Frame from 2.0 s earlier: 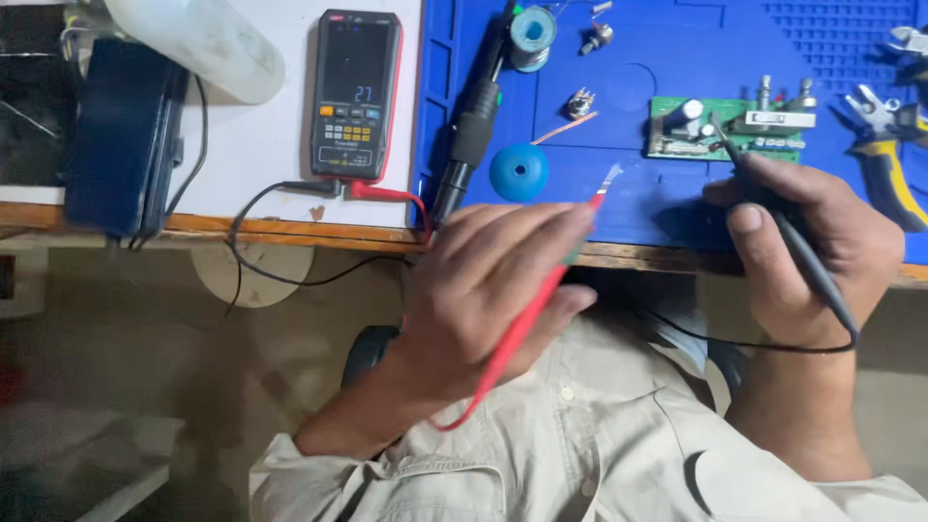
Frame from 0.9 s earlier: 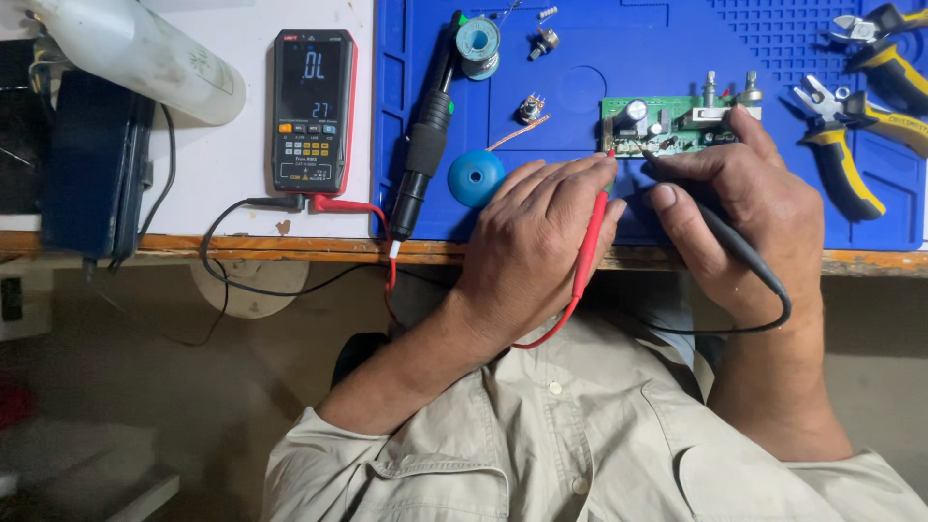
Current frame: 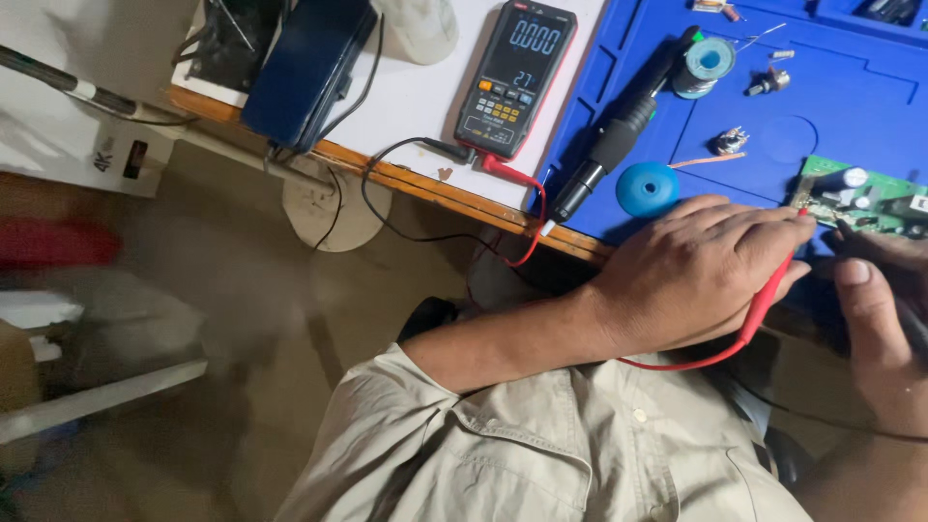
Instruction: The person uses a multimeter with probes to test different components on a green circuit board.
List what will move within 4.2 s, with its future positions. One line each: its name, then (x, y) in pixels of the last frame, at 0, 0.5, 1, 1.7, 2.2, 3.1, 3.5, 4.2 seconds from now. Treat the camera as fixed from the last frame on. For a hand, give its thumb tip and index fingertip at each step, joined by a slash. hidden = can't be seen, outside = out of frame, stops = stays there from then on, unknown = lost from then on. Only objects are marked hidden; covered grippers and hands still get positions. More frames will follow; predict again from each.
red multimeter probe: (771, 283) (764, 292) (779, 299) (769, 296) (771, 300) (775, 301) (784, 305) (772, 301)
black multimeter probe: (892, 297) (908, 326) (896, 324) (856, 255) (861, 255) (866, 264) (893, 302) (894, 325)
left hand: (801, 264)/(806, 225) (801, 264)/(818, 232) (810, 277)/(821, 240) (790, 267)/(804, 236) (794, 267)/(805, 239) (792, 263)/(810, 235) (814, 271)/(825, 241) (809, 275)/(824, 234)
right hand: (859, 265)/(865, 240) (866, 271)/(881, 247) (850, 277)/(863, 247) (844, 270)/(834, 233) (845, 268)/(834, 234) (850, 272)/(841, 236) (862, 275)/(870, 240) (853, 272)/(871, 245)

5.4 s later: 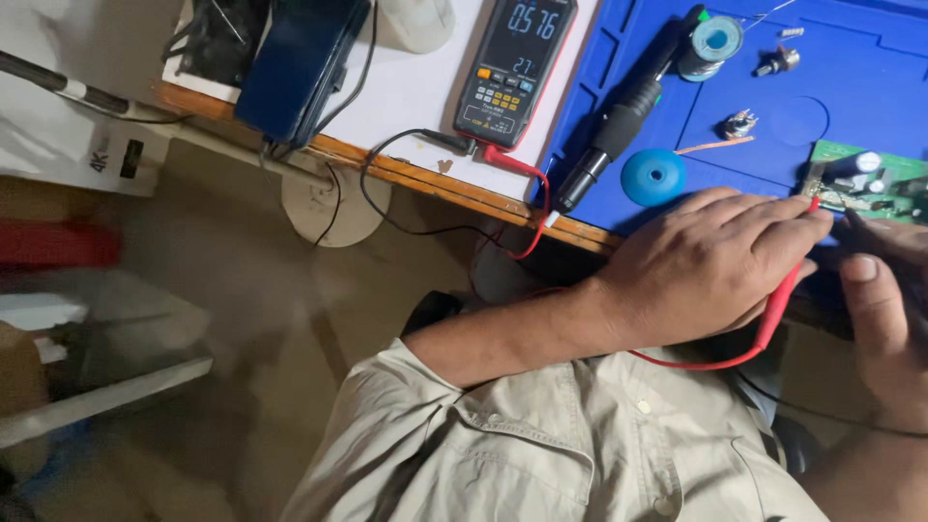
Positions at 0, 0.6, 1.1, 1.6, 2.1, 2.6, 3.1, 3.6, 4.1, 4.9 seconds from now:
red multimeter probe: (784, 287) (780, 288) (783, 290) (783, 289) (780, 289) (760, 283) (667, 331) (487, 14) outside (766, 266)
black multimeter probe: (887, 261) (912, 315) (905, 313) (894, 287) (890, 288) (921, 331) (748, 292) (667, 124) outside (862, 266)
left hand: (806, 251)/(823, 220) (816, 261)/(830, 218) (814, 261)/(833, 220) (794, 244)/(822, 221) (795, 246)/(820, 220) (797, 261)/(820, 219) (746, 370)/(742, 260) outside (534, 35)/outside (798, 311)/(844, 274)
right hand: (863, 259)/(859, 221) (871, 261)/(879, 241) (846, 262)/(872, 236) (851, 265)/(858, 220) (848, 266)/(856, 224) (902, 266)/(897, 252) (706, 341)/(733, 271) outside outside (873, 339)/(913, 314)

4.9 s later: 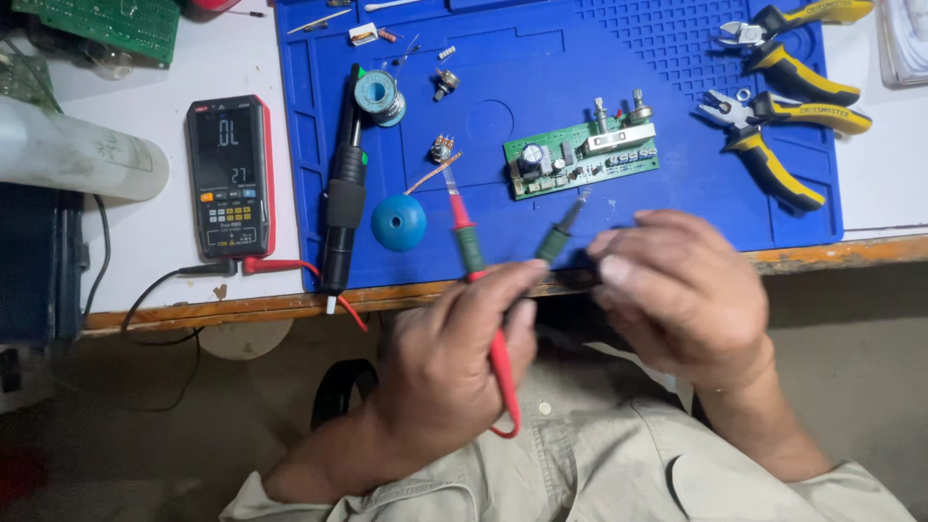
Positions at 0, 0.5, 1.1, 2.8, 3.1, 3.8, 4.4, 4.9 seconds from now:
red multimeter probe: (478, 283) (541, 321) (522, 247) (582, 143) (601, 141) (639, 138) (565, 139) (561, 141)
black multimeter probe: (548, 249) (690, 262) (741, 191) hidden hidden hidden (734, 189) (731, 189)
left hand: (527, 306)/(532, 266) (583, 329)/(570, 236) (592, 241)/(581, 186) (583, 138)/(570, 152) (578, 146)/(580, 167) (647, 158)/(631, 119) (610, 163)/(585, 162) (605, 160)/(566, 169)
right hand: (604, 297)/(607, 270) (653, 253)/(692, 208) (693, 173)/(689, 162) unknown

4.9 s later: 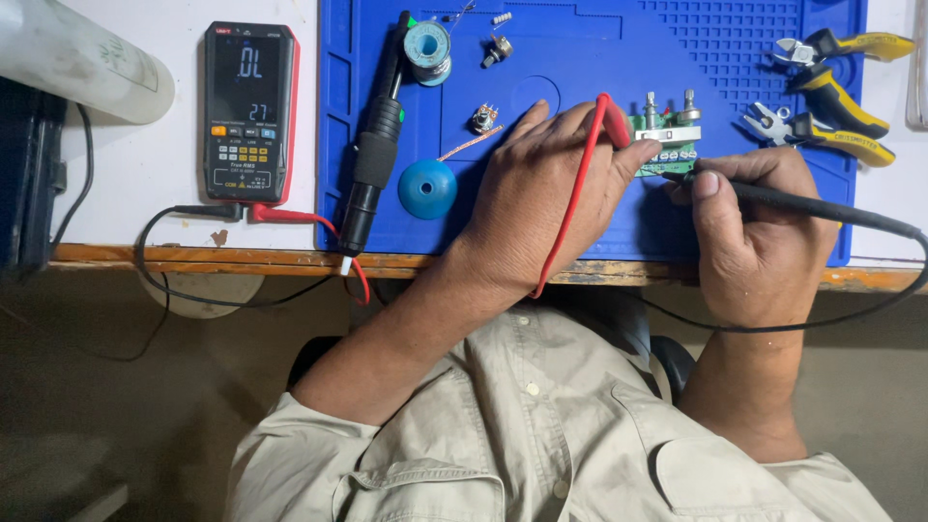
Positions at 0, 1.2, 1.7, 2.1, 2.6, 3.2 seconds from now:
black multimeter probe: (766, 196) (751, 211) (755, 213) (748, 214) stops
right hand: (711, 170)/(708, 174) (688, 181)/(691, 173) (686, 183)/(690, 174) (693, 186)/(696, 178) (689, 188)/(688, 175) (681, 187)/(682, 175)

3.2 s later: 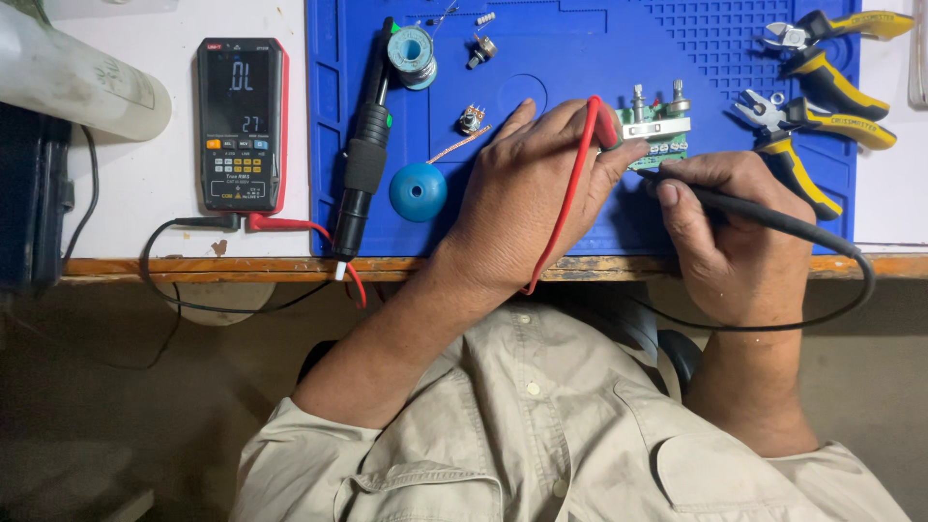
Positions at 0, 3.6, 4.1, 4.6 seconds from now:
black multimeter probe: (737, 207) (659, 225) (654, 215) (669, 232)
right hand: (672, 180)/(673, 168) (664, 202)/(675, 198) (658, 193)/(672, 189) (672, 205)/(687, 197)

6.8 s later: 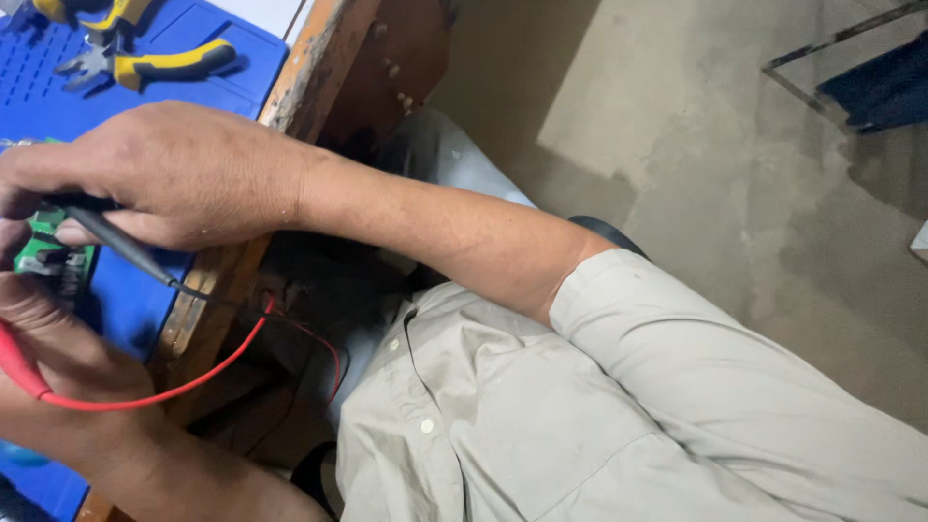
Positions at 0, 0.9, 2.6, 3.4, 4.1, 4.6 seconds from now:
red multimeter probe: (14, 360) (82, 276) hidden outside outside hidden
black multimeter probe: (113, 239) (158, 187) hidden hidden (105, 235) hidden
left hand: outside/(19, 224) outside outside outside outside outside
right hand: (53, 247)/(10, 218) (44, 206)/(1, 182) unknown

